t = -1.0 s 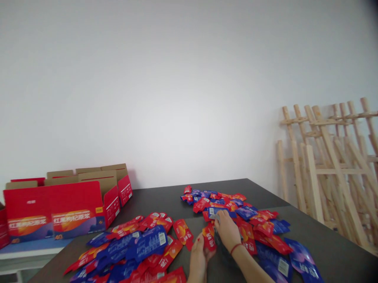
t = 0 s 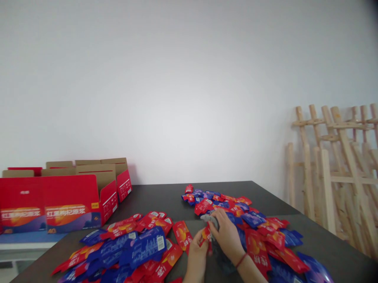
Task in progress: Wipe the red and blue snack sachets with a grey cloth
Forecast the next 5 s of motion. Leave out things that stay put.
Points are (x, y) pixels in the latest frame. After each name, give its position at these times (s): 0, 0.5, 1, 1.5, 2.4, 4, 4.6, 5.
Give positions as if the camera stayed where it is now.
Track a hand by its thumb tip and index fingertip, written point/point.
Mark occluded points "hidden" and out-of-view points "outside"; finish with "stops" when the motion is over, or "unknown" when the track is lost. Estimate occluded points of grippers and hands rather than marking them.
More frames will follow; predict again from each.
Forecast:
grey cloth: (219, 248) (224, 247) (232, 244) (218, 264) (214, 255) (222, 268) (232, 253) (226, 267)
red snack sachet: (206, 236) (206, 233) (212, 240) (195, 241) (179, 244) stops
blue snack sachet: hidden hidden hidden hidden hidden (202, 243) (210, 237) (208, 238)
left hand: (210, 236)/(209, 228) (203, 234)/(205, 227) (202, 237)/(206, 246) (186, 224)/(192, 230) outside (205, 234)/(206, 235) stops
right hand: (214, 221)/(212, 221) (218, 221)/(216, 221) (228, 215)/(226, 214) (214, 236)/(212, 237) (214, 239)/(212, 239) (212, 231)/(210, 231) (234, 223)/(230, 220) (221, 233)/(218, 233)

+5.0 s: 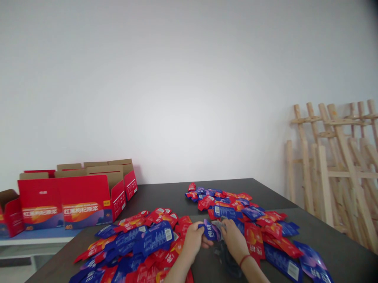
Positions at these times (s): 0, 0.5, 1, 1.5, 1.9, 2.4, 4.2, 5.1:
grey cloth: (227, 255) (214, 251) (230, 244) (229, 247) (230, 253) (228, 253) (216, 251) (237, 238)
blue snack sachet: (211, 230) (205, 226) (210, 240) (207, 231) (212, 236) (208, 234) (203, 232) (179, 251)
left hand: (205, 227)/(209, 227) (207, 222)/(210, 226) (199, 218)/(200, 222) (202, 231)/(203, 233) (206, 231)/(205, 228) (208, 248)/(203, 236) (201, 223)/(204, 223) (216, 216)/(220, 211)
right hand: (223, 225)/(220, 226) (210, 221)/(204, 217) (228, 211)/(225, 207) (227, 214)/(223, 212) (222, 219)/(220, 220) (222, 219)/(220, 218) (212, 227)/(206, 221) (238, 210)/(234, 207)

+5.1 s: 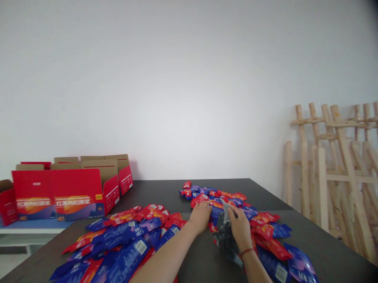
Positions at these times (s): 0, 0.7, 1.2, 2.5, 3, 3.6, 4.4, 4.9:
grey cloth: (227, 237) (222, 259) (233, 264) (211, 263) (226, 255) (225, 263) (220, 249) (208, 247)
blue snack sachet: (217, 212) (196, 216) (201, 249) (198, 236) (204, 222) (204, 237) (200, 228) (195, 233)
left hand: (208, 215)/(212, 209) (197, 219)/(198, 210) (196, 234)/(192, 243) (200, 242)/(202, 230) (193, 227)/(198, 223) (197, 233)/(199, 228) (192, 234)/(199, 223) (190, 233)/(198, 222)
right hand: (229, 209)/(227, 207) (208, 222)/(206, 217) (217, 233)/(216, 234) (206, 228)/(202, 225) (221, 215)/(219, 217) (210, 223)/(209, 219) (220, 218)/(216, 214) (207, 224)/(202, 221)

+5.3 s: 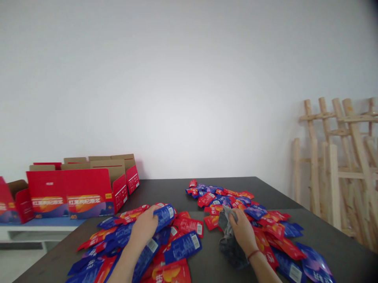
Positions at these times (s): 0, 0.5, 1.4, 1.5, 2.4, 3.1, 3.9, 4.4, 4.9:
grey cloth: (230, 240) (229, 240) (234, 237) (235, 236) (221, 237) (221, 236) (227, 248) (227, 250) (216, 235)
blue snack sachet: (162, 215) (150, 224) stops
red snack sachet: (206, 200) (206, 200) (208, 202) (208, 204) (206, 237) (205, 231) (204, 221) (208, 218) (203, 221)
left hand: (154, 217)/(159, 208) (189, 213)/(193, 210) (209, 213)/(210, 209) (210, 217)/(210, 210) (212, 240)/(218, 233) (207, 236)/(214, 227) (199, 221)/(206, 215) (197, 215)/(201, 211) (211, 224)/(214, 231)
right hand: (231, 214)/(229, 213) (229, 214)/(226, 213) (236, 211)/(233, 208) (236, 211)/(233, 208) (210, 228)/(208, 230) (212, 222)/(209, 223) (216, 218)/(212, 224) (216, 222)/(214, 227) (217, 218)/(214, 210)

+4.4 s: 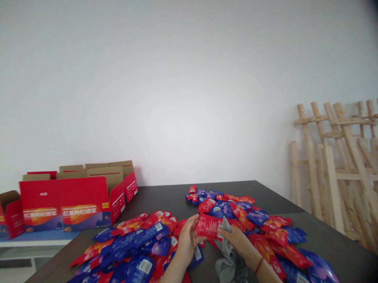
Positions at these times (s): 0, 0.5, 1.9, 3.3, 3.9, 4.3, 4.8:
grey cloth: (230, 261) (218, 244) (235, 255) hidden (249, 263) (237, 257) (249, 258)
red snack sachet: (209, 226) (205, 230) (177, 234) stops
red snack sachet: hidden hidden (220, 232) (213, 262) outside (214, 274) (207, 256)
left hand: (198, 223)/(202, 219) (213, 232)/(216, 240) (217, 234)/(212, 222) (204, 247)/(203, 239) (199, 261)/(205, 260) (206, 256)/(208, 245) (204, 261)/(209, 247)
right hand: (217, 230)/(216, 236) (219, 226)/(215, 218) (237, 228)/(230, 223) unknown

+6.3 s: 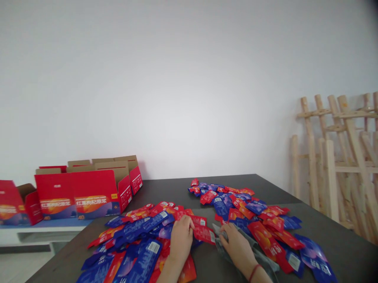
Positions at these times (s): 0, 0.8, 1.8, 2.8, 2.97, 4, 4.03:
red snack sachet: (203, 233) (168, 209) (162, 213) stops
blue snack sachet: (241, 226) (241, 226) (242, 227) (212, 238) (214, 236) stops
left hand: (189, 230)/(195, 231) (160, 207)/(164, 208) (239, 235)/(234, 219) (219, 247)/(217, 237) (218, 248)/(217, 237) (213, 244)/(217, 238) (212, 241)/(215, 235)
right hand: (223, 237)/(220, 235) (221, 242)/(217, 237) (219, 248)/(216, 242) (220, 243)/(214, 238) (226, 240)/(219, 232) (232, 234)/(229, 230) (233, 235)/(230, 230)

